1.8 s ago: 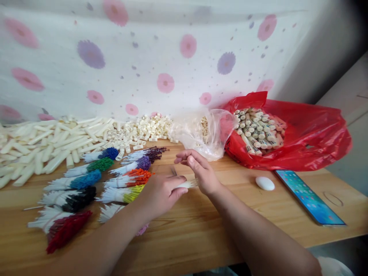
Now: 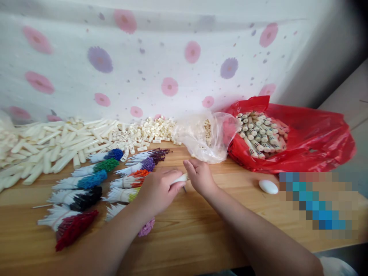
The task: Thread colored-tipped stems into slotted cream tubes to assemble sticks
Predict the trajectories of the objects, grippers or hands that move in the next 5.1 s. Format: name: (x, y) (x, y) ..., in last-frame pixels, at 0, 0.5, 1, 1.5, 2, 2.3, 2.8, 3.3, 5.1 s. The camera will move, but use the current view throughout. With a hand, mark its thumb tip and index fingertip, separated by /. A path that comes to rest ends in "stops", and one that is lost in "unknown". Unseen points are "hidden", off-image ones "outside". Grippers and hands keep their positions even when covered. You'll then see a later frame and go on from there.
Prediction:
slotted cream tube: (181, 179) (178, 169) (177, 169) (178, 170) (182, 177) (184, 179) (173, 168) (179, 179) hidden
left hand: (182, 181)/(184, 180) (177, 173)/(179, 174) (176, 173)/(178, 172) (177, 174)/(178, 174) (183, 179)/(182, 177) (184, 182)/(185, 181) (175, 172)/(174, 168) (180, 182)/(179, 183) unknown
right hand: (184, 160)/(191, 174) (184, 170)/(183, 168) (185, 165)/(186, 168) (185, 164)/(187, 170) (188, 161)/(194, 173) (188, 168)/(194, 178) (182, 167)/(180, 162) (182, 170)/(185, 173) (204, 174)/(181, 164)

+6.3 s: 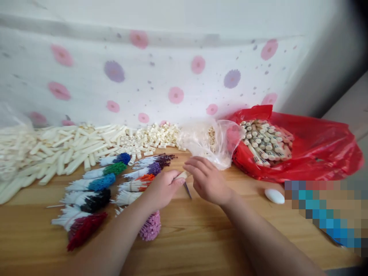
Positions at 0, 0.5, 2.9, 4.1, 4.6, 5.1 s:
slotted cream tube: (181, 176) (187, 186) outside outside outside outside
left hand: (185, 176)/(185, 182) (189, 190)/(187, 191) unknown
right hand: (192, 177)/(183, 169) (189, 181)/(190, 183) outside outside outside outside

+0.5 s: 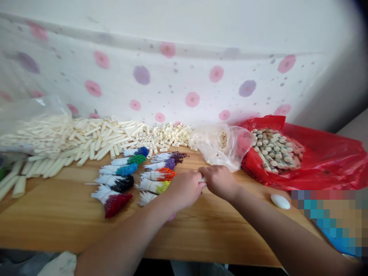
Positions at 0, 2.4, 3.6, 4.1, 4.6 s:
slotted cream tube: (202, 180) outside outside outside outside
right hand: (204, 176)/(204, 178) outside outside outside outside

